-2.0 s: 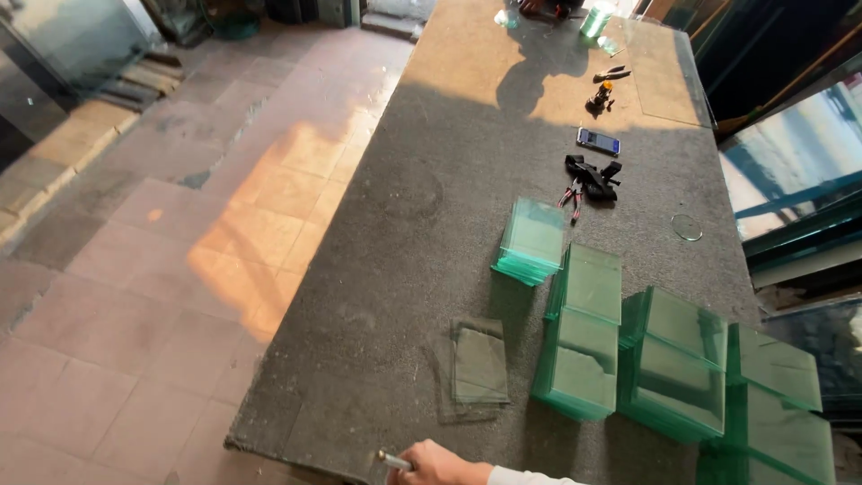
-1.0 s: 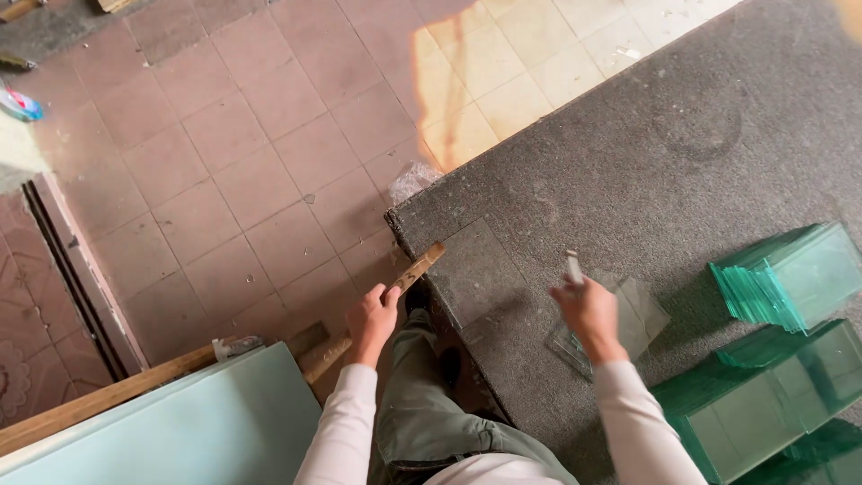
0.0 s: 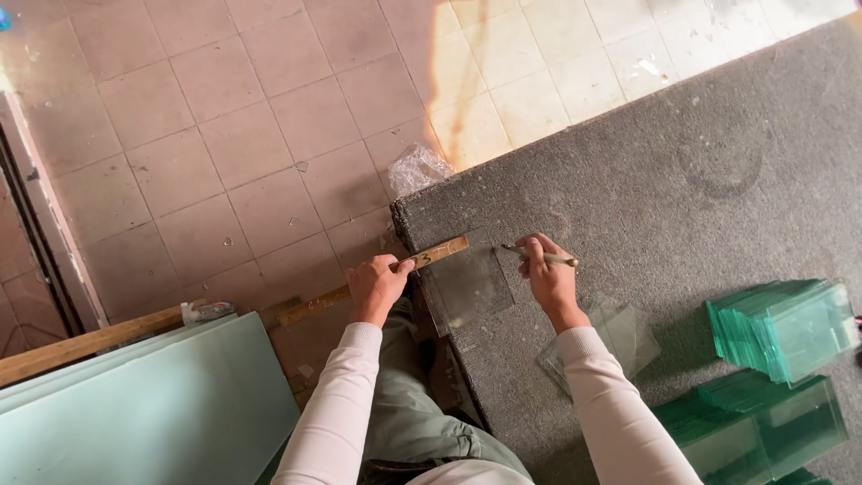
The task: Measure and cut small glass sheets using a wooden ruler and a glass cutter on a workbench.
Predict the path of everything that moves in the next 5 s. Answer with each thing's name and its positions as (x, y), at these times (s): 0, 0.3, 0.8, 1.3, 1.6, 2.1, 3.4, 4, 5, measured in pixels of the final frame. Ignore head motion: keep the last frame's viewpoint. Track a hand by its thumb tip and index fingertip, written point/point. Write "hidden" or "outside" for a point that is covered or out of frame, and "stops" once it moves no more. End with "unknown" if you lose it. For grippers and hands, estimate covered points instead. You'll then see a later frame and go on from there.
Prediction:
wooden ruler: (374, 280) (376, 280) (387, 299) (405, 354) (405, 310) (421, 325) (542, 261) (550, 232) (550, 232)
pen-style glass cutter: (541, 256) (502, 249) (502, 277) (535, 313) (522, 312) (548, 395) outside outside outside
small clear glass sheet: (466, 286) (466, 286) (466, 286) (466, 286) (461, 303) (511, 331) hidden hidden hidden
left hand: (411, 262)/(401, 272) (410, 262)/(401, 272) (421, 283)/(409, 294) (448, 345)/(426, 337) (429, 329)/(423, 325) (466, 353)/(467, 347) (600, 302)/(591, 269) (576, 337)/(552, 311) (603, 329)/(604, 302)
right hand: (531, 239)/(516, 245) (481, 230)/(476, 242) (481, 264)/(485, 272) (527, 322)/(512, 306) (507, 330)/(510, 313) (545, 414)/(560, 445) outside (659, 391)/(697, 392) (651, 348)/(670, 353)

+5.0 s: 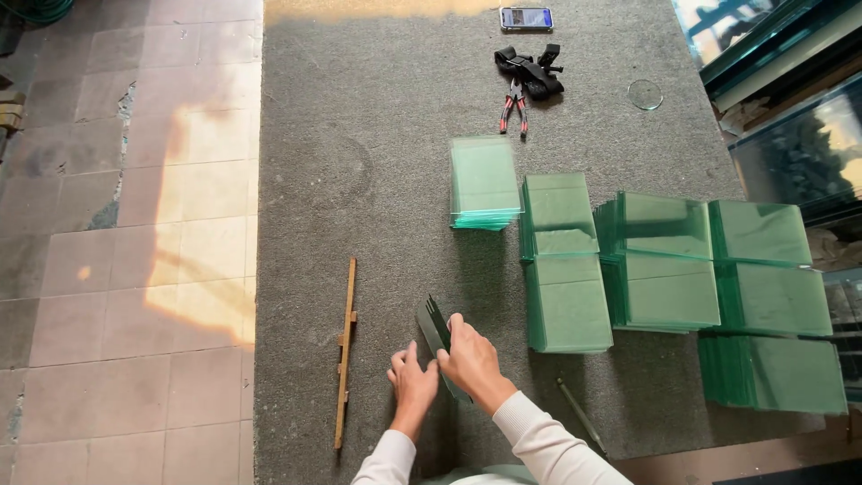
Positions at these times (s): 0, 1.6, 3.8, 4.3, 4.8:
left hand: (432, 358)/(414, 339) (452, 342)/(417, 332) unknown

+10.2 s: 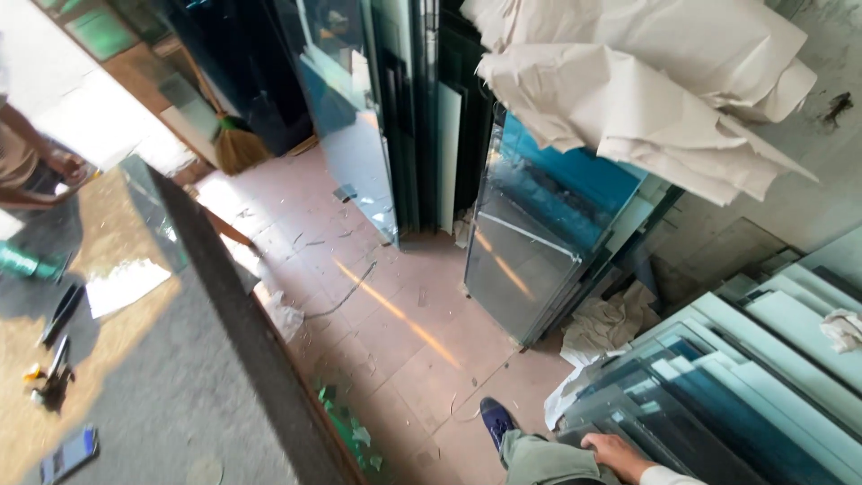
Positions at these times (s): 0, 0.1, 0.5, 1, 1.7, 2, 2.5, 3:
large rectangular glass pane: (517, 279) (517, 279) (517, 279) (517, 279) (517, 279) (517, 279) (496, 300) (488, 313)
right hand: (584, 457)/(582, 445) (583, 436)/(577, 426) (538, 257)/(534, 234) (518, 182)/(539, 148) (515, 165)/(531, 147) (517, 161)/(528, 149) (475, 188)/(483, 191) (463, 202)/(470, 205)

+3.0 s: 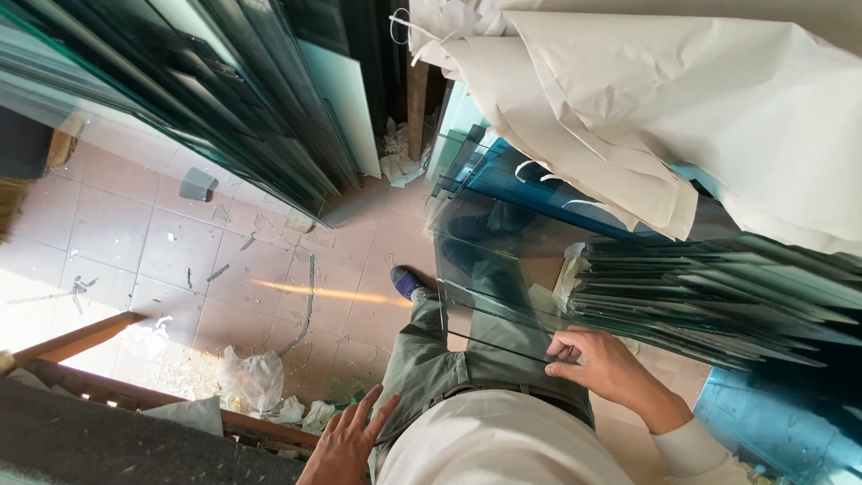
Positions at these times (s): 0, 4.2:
large rectangular glass pane: (501, 294) (484, 234)
left hand: (388, 468)/(397, 392) (394, 354)/(387, 324)
right hand: (546, 371)/(553, 364) (533, 259)/(566, 264)

